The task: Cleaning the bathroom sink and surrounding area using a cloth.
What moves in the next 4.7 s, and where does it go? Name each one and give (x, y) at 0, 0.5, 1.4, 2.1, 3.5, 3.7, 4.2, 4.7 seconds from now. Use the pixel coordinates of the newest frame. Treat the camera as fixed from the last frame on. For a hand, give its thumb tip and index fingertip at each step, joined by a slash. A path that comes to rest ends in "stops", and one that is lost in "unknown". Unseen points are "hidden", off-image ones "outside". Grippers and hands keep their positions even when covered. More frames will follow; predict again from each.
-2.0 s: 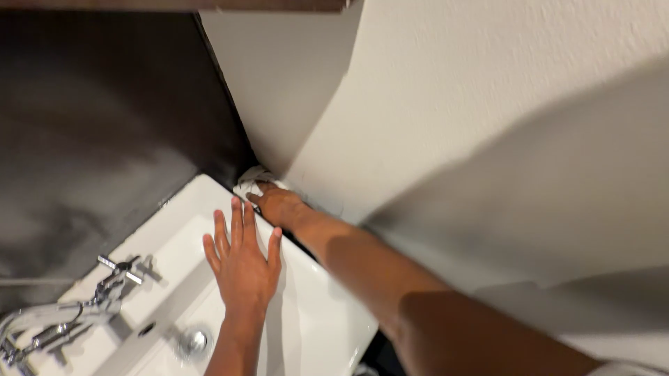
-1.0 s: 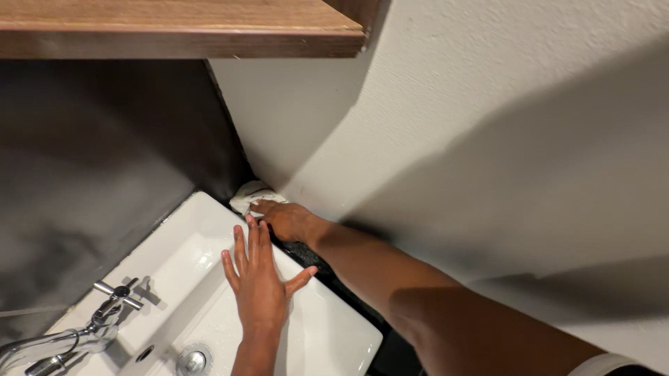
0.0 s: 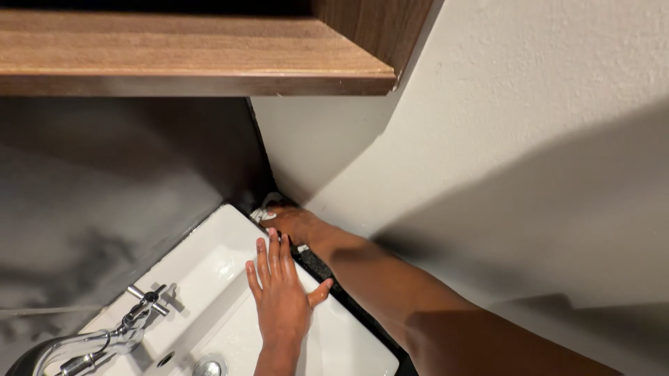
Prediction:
white cleaning cloth: (263, 215) (320, 250) (405, 320) (326, 260) outside outside outside outside
left hand: (332, 283)/(281, 233) (341, 297)/(331, 267) outside (350, 336)/(304, 302) outside outside outside outside
right hand: (277, 240)/(259, 227) (327, 276)/(322, 270) (415, 354)/(402, 315) (332, 288)/(318, 259) outside outside outside outside/(431, 371)

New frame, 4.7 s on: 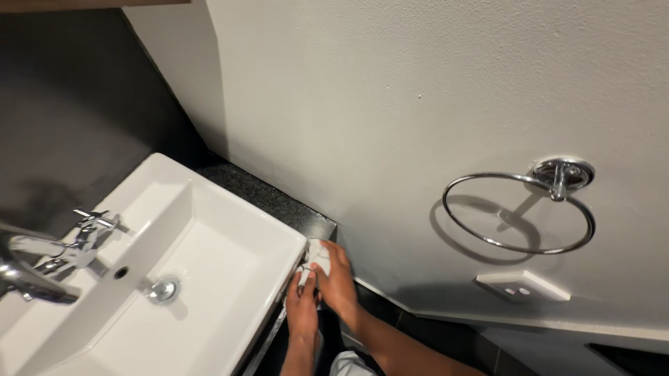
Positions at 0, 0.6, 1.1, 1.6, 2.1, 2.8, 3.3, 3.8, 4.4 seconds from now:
white cleaning cloth: (316, 261) (305, 272) (262, 346) (250, 368) outside outside outside outside outside
left hand: (310, 276)/(303, 273) (302, 282)/(302, 279) (257, 356)/(257, 346) outside/(257, 365) outside outside outside outside outside
right hand: (316, 265)/(323, 242) (309, 274)/(311, 253) (262, 341)/(263, 325) (250, 364)/(261, 344) outside outside outside outside outside

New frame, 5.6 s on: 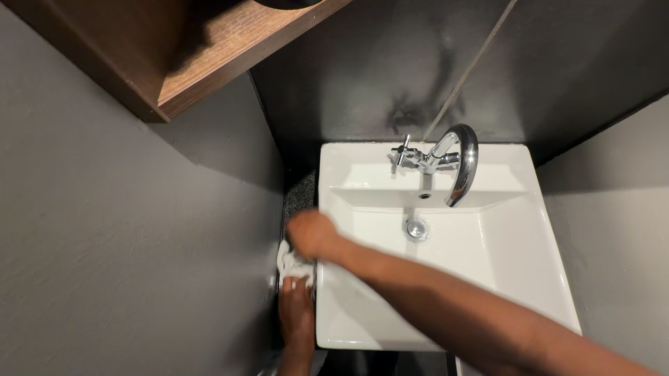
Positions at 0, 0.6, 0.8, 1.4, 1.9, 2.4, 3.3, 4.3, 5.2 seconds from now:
white cleaning cloth: (294, 265) (285, 223) (284, 221) (280, 217) (286, 213) (293, 209) hidden hidden (273, 205)
left hand: (303, 284)/(305, 284) (302, 235)/(299, 233) (309, 209)/(303, 203) (292, 241)/(291, 241) (294, 194)/(293, 191) (300, 230)/(305, 219) (296, 204)/(295, 204) (310, 209)/(311, 206) (283, 232)/(278, 229)
right hand: (299, 248)/(300, 239) (294, 193)/(291, 196) (293, 191)/(293, 193) (299, 192)/(295, 194) (297, 187)/(293, 186) (294, 189)/(295, 192) (300, 184)/(300, 185) (296, 189)/(296, 192) (287, 197)/(288, 196)

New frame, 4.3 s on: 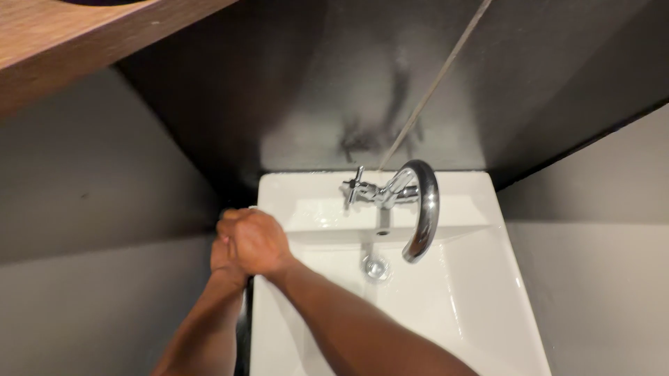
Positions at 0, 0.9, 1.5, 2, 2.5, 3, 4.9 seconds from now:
white cleaning cloth: hidden (217, 242) outside outside (236, 259) (252, 228) hidden
left hand: (265, 242)/(267, 237) (228, 275)/(222, 271) outside unknown
right hand: (230, 238)/(230, 241) (222, 246)/(224, 243) outside outside/(221, 371) (226, 296)/(229, 260) (232, 269)/(237, 248) outside

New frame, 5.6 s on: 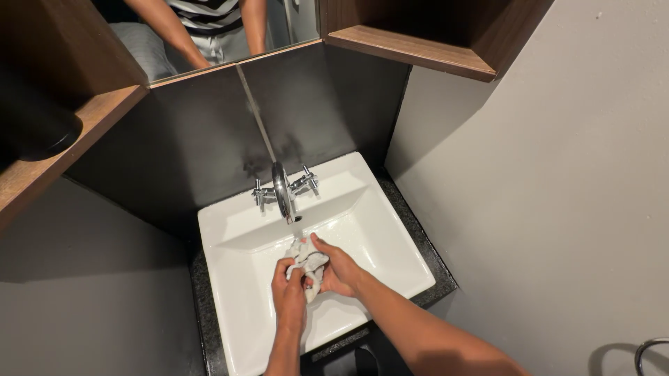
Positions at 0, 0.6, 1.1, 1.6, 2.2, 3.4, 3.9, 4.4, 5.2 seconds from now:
white cleaning cloth: (308, 265) (325, 239) (335, 233) (320, 229) (306, 238) (307, 250) (312, 243) (317, 251) (213, 275)
left hand: (299, 268)/(299, 262) (269, 195)/(255, 194) (277, 179)/(272, 203) (268, 176)/(276, 200) (267, 181)/(275, 200) (277, 222)/(275, 229) (305, 224)/(299, 228) (303, 241)/(313, 248) (175, 282)/(204, 267)
right hand: (313, 238)/(298, 251) (322, 220)/(326, 223) (332, 216)/(337, 209) (318, 213)/(315, 210) (294, 220)/(294, 213) (300, 234)/(296, 229) (321, 223)/(308, 241) (320, 229)/(324, 248) (206, 277)/(219, 247)

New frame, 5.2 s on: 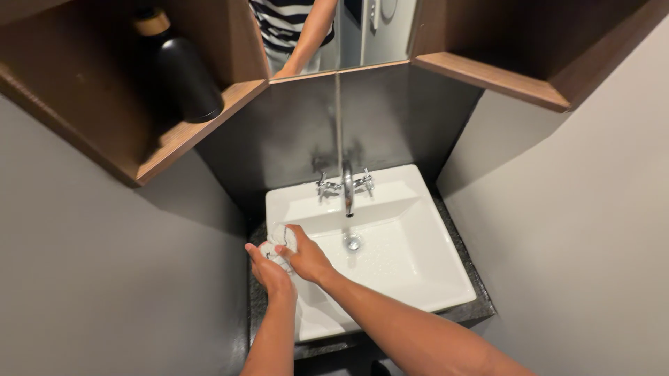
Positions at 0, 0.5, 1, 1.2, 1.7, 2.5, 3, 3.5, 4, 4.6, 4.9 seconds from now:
white cleaning cloth: (279, 249) (258, 262) (261, 242) (260, 248) (259, 265) (256, 294) (252, 289) (263, 226) (242, 257) (247, 334) (260, 349)
left hand: (248, 247)/(270, 241) (267, 278)/(260, 261) (282, 251)/(281, 236) (279, 235)/(276, 227) (274, 236)/(269, 225) (272, 304)/(268, 296) (274, 296)/(267, 285) (260, 232)/(259, 223) (260, 276)/(254, 269) (275, 348)/(268, 329) (277, 366)/(274, 356)
right hand: (277, 247)/(287, 226) (271, 256)/(267, 238) (271, 237)/(271, 235) (273, 244)/(266, 240) (270, 235)/(266, 230) (265, 285)/(272, 278) (255, 281)/(253, 279) (257, 249)/(258, 252) (251, 260)/(251, 249) (247, 357)/(255, 351) outside/(252, 363)

